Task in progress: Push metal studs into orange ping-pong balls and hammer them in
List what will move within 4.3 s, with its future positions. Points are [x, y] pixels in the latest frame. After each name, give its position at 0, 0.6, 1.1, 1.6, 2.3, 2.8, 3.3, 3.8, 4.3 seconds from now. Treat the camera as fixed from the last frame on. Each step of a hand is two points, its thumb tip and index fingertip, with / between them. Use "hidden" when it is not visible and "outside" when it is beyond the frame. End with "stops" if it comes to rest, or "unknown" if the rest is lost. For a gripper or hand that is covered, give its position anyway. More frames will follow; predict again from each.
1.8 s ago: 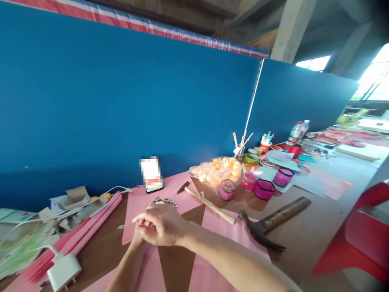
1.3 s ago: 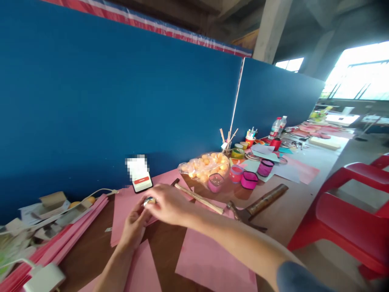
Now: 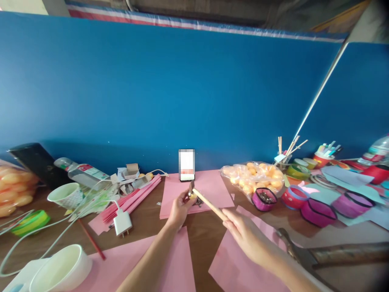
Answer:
orange ping-pong ball with metal studs: [193, 196] [192, 195] [192, 193] [191, 194] [191, 193] [186, 189] stops
left hand: [196, 196]/[193, 187] [195, 196]/[192, 186] [195, 196]/[191, 185] [193, 196]/[190, 186] [190, 193]/[188, 184] [185, 191]/[185, 184] stops
right hand: [230, 218]/[220, 214] [229, 216]/[222, 218] [227, 217]/[221, 217] [227, 215]/[222, 223] [228, 214]/[223, 219] [224, 215]/[223, 227] stops

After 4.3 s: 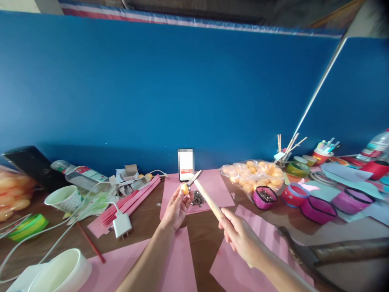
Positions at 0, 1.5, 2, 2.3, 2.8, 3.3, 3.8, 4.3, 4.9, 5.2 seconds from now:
orange ping-pong ball with metal studs: [185, 189] [185, 189] [184, 189] [184, 189] [183, 189] [184, 189] [184, 190] [191, 193] [195, 195] [195, 195]
small hammer with light wooden handle: [215, 209] [218, 207] [213, 211] [214, 211] [234, 200] [241, 204] stops
left hand: [183, 191]/[184, 185] [183, 191]/[185, 186] [183, 192]/[186, 187] [183, 191]/[186, 188] [181, 190]/[186, 187] [181, 189]/[185, 187] [181, 190]/[182, 183] [190, 194]/[188, 184] [195, 197]/[193, 188] [197, 198]/[193, 188]
right hand: [223, 215]/[221, 224] [224, 216]/[222, 225] [221, 217]/[220, 228] [221, 218]/[219, 228] [241, 206]/[235, 194] [228, 202]/[223, 199] [209, 201]/[207, 201] [206, 193]/[205, 195] stops

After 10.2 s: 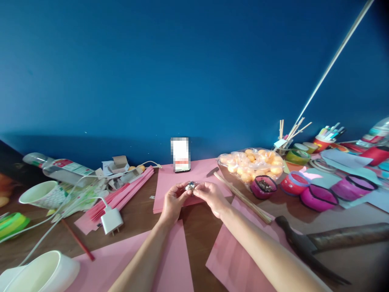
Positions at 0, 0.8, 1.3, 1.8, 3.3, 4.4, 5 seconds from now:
orange ping-pong ball with metal studs: [190, 188] [190, 188] [191, 187] [193, 187] [185, 186] [181, 183] [182, 183]
small hammer with light wooden handle: [240, 196] [240, 196] [240, 196] [240, 196] [240, 196] [212, 197] [212, 199]
left hand: [191, 191]/[188, 183] [188, 188]/[188, 180] [190, 190]/[188, 179] [188, 189]/[190, 182] [185, 187]/[186, 179] [181, 184]/[181, 178] [181, 185]/[180, 177]
right hand: [194, 191]/[196, 190] [195, 187]/[197, 185] [193, 192]/[193, 183] [195, 186]/[193, 182] [192, 201]/[186, 191] [221, 209]/[212, 193] [220, 208]/[211, 193]

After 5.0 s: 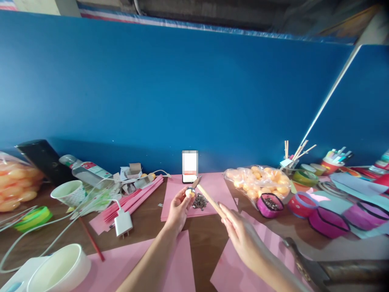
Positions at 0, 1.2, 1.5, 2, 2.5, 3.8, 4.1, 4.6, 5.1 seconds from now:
left hand: [190, 195]/[189, 187] [189, 194]/[189, 187] [190, 195]/[188, 186] [192, 197]/[189, 186] [193, 198]/[189, 187] [196, 200]/[192, 187] [199, 203]/[195, 190] [196, 201]/[192, 188] [192, 197]/[190, 186]

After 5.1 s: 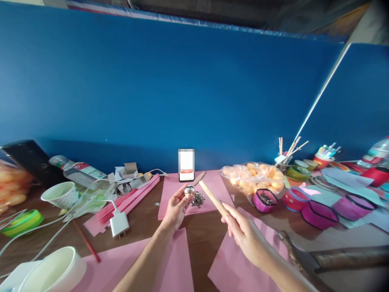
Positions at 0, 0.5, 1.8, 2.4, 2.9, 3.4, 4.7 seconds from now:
orange ping-pong ball with metal studs: [189, 191] [187, 191] [184, 192] [185, 191] [185, 192] [183, 192] [181, 193]
small hammer with light wooden handle: [221, 208] [221, 208] [215, 211] [229, 197] [238, 200] [237, 199] [213, 209]
left hand: [189, 195]/[187, 184] [185, 192]/[190, 191] [182, 191]/[188, 194] [181, 190]/[190, 192] [182, 191]/[190, 191] [181, 191]/[187, 192] [180, 190]/[185, 196]
right hand: [228, 215]/[220, 205] [229, 214]/[221, 204] [222, 215]/[215, 206] [234, 205]/[228, 191] [246, 208]/[237, 196] [247, 206]/[238, 195] [221, 213]/[213, 202]

